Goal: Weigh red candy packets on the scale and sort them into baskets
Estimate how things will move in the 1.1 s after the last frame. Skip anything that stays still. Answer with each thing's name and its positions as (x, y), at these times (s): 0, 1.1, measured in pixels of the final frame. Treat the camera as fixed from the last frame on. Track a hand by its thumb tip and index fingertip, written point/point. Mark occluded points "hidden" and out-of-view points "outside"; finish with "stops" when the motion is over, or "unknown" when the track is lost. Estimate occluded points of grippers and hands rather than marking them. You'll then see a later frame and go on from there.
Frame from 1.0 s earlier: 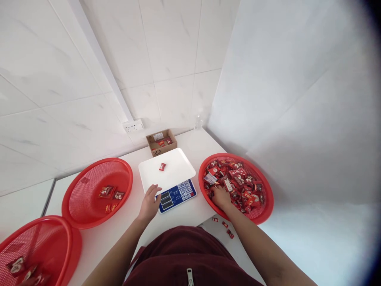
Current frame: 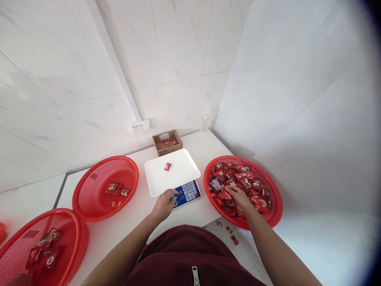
left hand: (174, 198)/(179, 194) (179, 205)/(183, 201)
right hand: (226, 188)/(225, 188) (215, 189)/(214, 187)

